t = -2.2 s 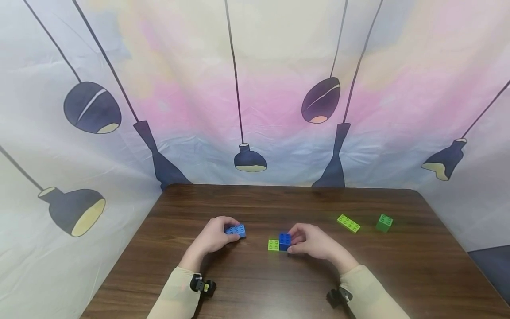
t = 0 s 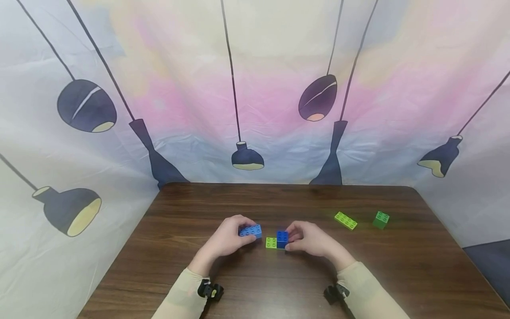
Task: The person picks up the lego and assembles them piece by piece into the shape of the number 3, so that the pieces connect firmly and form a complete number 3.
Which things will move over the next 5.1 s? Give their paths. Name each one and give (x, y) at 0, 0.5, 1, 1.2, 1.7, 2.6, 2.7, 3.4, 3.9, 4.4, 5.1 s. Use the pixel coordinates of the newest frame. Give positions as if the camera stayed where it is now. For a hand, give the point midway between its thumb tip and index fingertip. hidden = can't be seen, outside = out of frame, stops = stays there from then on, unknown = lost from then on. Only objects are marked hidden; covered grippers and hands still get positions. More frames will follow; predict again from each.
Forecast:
light blue rectangular lego brick: (251, 231) (257, 232) (263, 232) (266, 231) (270, 229) (275, 231) stops
left hand: (250, 233) (257, 233) (263, 233) (266, 232) (271, 230) (276, 232) stops

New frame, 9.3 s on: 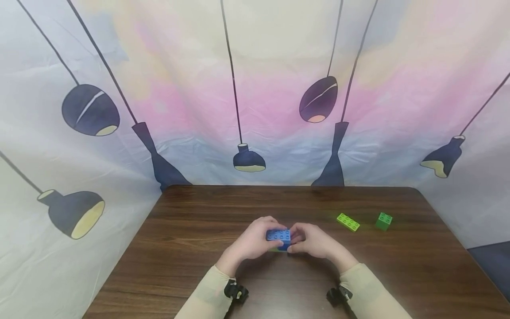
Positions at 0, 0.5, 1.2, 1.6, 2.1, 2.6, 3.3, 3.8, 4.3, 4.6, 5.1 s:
left hand: (279, 237) (270, 236) (266, 238) stops
right hand: (282, 245) (282, 245) (282, 245) (282, 245) (282, 245) (282, 244) (283, 243) (289, 237) (315, 224) (339, 217) (370, 209)

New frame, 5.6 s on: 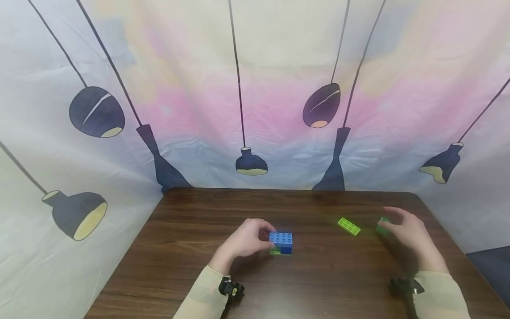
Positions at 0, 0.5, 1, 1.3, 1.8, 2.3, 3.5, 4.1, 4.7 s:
green square lego brick: (383, 227) (384, 224) (385, 225) (384, 225) (384, 225) (384, 226) (385, 225) (380, 220) (365, 216)
right hand: (377, 216) (378, 221) (379, 222) (380, 223) (382, 226) (382, 226) (382, 226) (379, 221) (362, 216)

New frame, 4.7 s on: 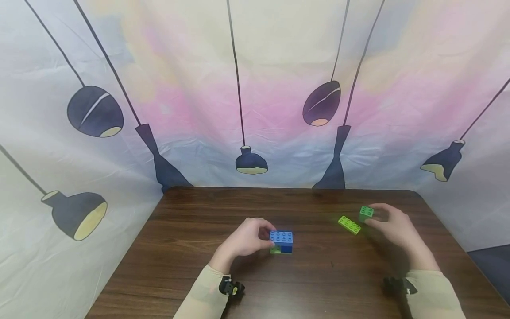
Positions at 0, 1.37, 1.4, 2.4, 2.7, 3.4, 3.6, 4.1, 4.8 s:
green square lego brick: (366, 214) (326, 220) (325, 220) (293, 225) (288, 229) stops
right hand: (363, 214) (322, 221) (321, 221) (287, 226) (283, 229) stops

